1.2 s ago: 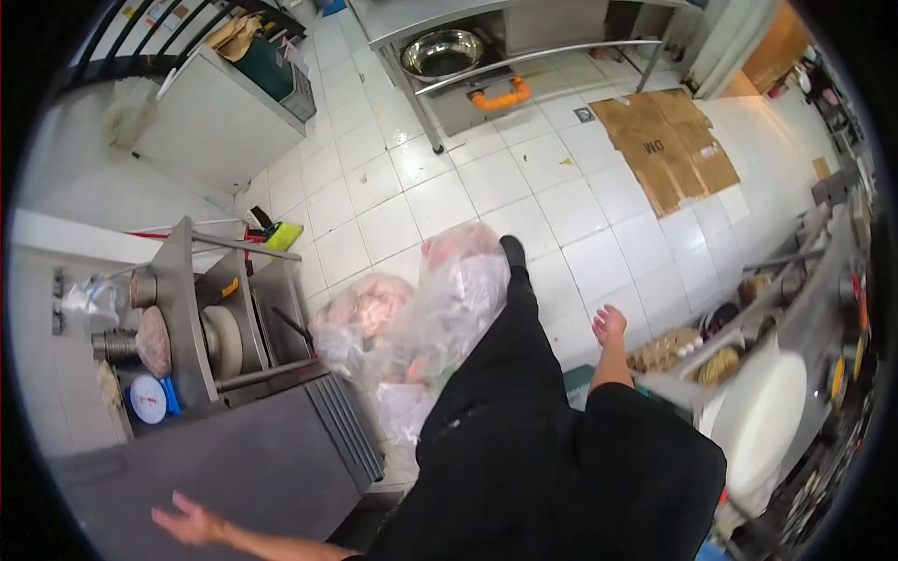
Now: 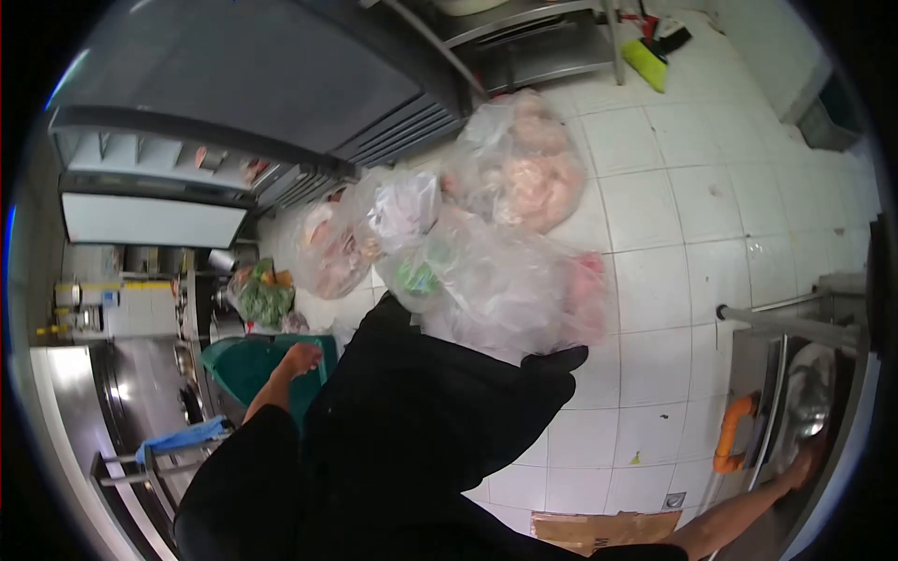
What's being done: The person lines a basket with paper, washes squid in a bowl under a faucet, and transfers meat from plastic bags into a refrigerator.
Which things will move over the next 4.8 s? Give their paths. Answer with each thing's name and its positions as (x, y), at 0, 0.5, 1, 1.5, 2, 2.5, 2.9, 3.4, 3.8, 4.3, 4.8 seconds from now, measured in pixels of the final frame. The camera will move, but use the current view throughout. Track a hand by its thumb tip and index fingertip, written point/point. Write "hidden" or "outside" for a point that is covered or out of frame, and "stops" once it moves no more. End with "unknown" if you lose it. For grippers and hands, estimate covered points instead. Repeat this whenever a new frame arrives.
stainless steel bowl: (810, 396) (713, 466) (302, 194) (222, 246) (219, 274) (234, 222) (251, 237) (245, 246) (280, 265) (338, 286) (334, 280)
left hand: (318, 354)/(318, 359) (273, 241)/(274, 239) (296, 291)/(301, 290) (244, 307)/(249, 304) (241, 320)/(254, 303) (236, 259)/(240, 258) (237, 259)/(238, 257) (234, 253)/(236, 251) (252, 265)/(258, 259) (301, 270)/(308, 264) (272, 256)/(273, 257)
right hand: (821, 440)/(831, 431) (746, 502)/(744, 527) (244, 182)/(258, 180) (191, 249)/(192, 236) (195, 268)/(195, 259) (212, 216)/(214, 209) (241, 229)/(245, 222) (236, 274)/(243, 280) (276, 300)/(278, 300) (337, 311)/(338, 312) (329, 283)/(338, 288)

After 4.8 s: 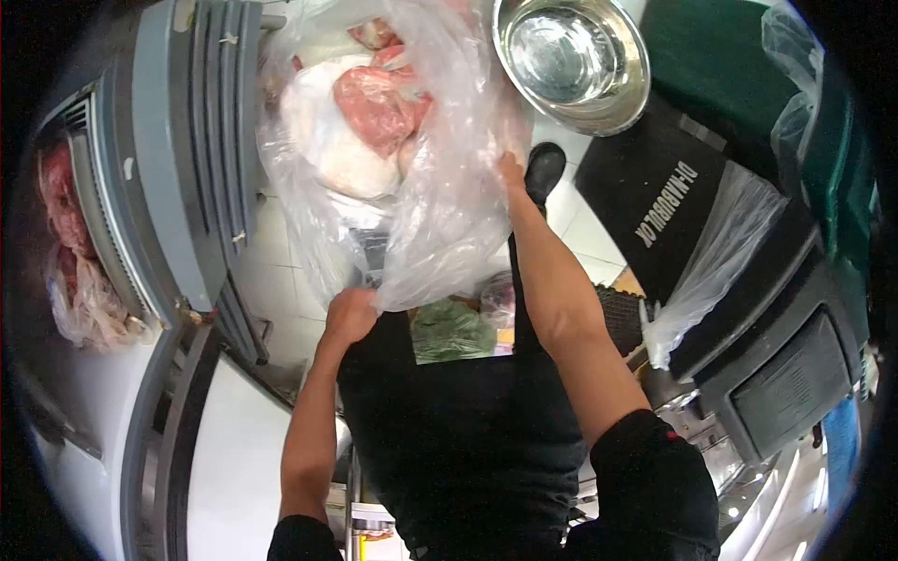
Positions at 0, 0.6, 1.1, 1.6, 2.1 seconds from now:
large clear plastic bag of pork: (396, 151) (216, 332) (168, 423) (230, 299) (386, 147)
pink piece of raw meat: (379, 107) (379, 107) (379, 107) (378, 111) (463, 48)
left hand: (375, 307)/(378, 304) (269, 344)/(266, 334) (283, 332)/(293, 321) (372, 304)/(381, 287) (277, 127)/(260, 115)
right hand: (484, 161)/(498, 147) (420, 245)/(417, 231) (419, 300)/(419, 282) (367, 147)/(367, 128) (458, 105)/(446, 83)

